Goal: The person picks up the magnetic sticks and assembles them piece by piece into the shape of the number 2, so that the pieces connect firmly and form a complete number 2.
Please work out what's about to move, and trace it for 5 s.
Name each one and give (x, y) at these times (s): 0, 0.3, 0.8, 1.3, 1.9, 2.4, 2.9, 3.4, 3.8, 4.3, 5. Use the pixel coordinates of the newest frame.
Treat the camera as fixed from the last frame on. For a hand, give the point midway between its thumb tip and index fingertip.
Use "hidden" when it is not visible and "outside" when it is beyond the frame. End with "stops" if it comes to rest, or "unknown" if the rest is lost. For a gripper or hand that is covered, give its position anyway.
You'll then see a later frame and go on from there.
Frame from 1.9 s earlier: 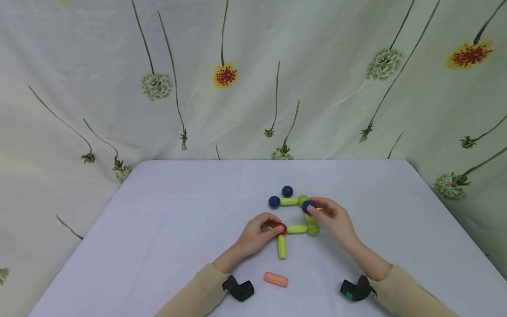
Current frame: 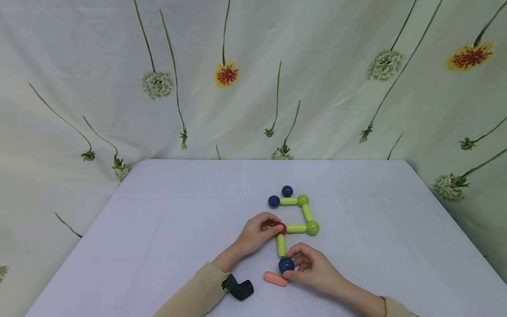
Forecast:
salmon pink magnetic stick: (275, 279) (275, 279) (275, 279) (275, 279) (275, 279) (275, 279) (275, 279) (276, 278) (276, 279) (280, 283) (296, 285)
right hand: (275, 264) (275, 264) (275, 265) (274, 264) (275, 263) (276, 273) (276, 279) (274, 279) (272, 279) (274, 281) (291, 282)

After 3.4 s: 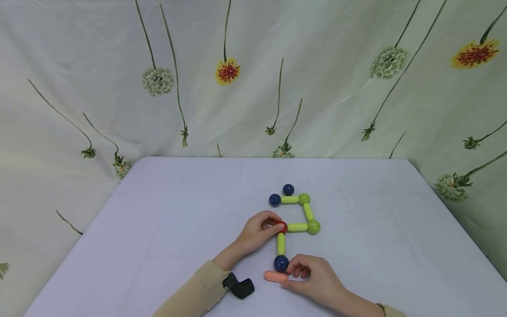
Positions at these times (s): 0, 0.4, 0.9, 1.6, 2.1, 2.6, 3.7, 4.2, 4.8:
salmon pink magnetic stick: (276, 276) (277, 278) (281, 282) (297, 284) (304, 277) (304, 269) (303, 264) stops
right hand: (275, 278) (273, 278) (275, 280) (291, 281) (298, 275) (298, 267) (297, 263) stops

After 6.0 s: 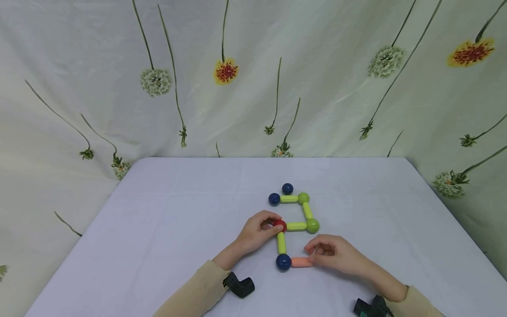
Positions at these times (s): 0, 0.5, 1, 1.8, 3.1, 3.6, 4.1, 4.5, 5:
dark blue magnetic ball: (288, 188) (288, 188) (288, 188) (288, 188) (288, 189) (292, 187) (298, 188) (305, 194) (307, 214)
left hand: (271, 222) (271, 221) (267, 224) (277, 257) stops
right hand: (297, 253) (301, 216) (293, 192) (284, 184) (277, 187) (281, 185) (287, 186) (293, 192) (296, 213)

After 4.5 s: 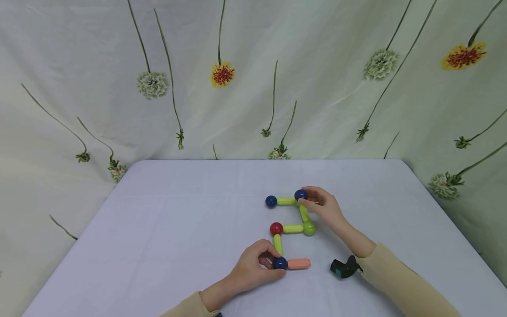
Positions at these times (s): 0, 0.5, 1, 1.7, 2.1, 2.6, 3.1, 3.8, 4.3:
dark blue magnetic ball: (301, 195) (303, 216) (311, 237) (315, 249) (316, 252) (317, 255) (317, 257) (317, 260) (316, 262)
right hand: (290, 194) (292, 215) (300, 236) (301, 247) (303, 251) (304, 255) (304, 257) (305, 261) (304, 263)

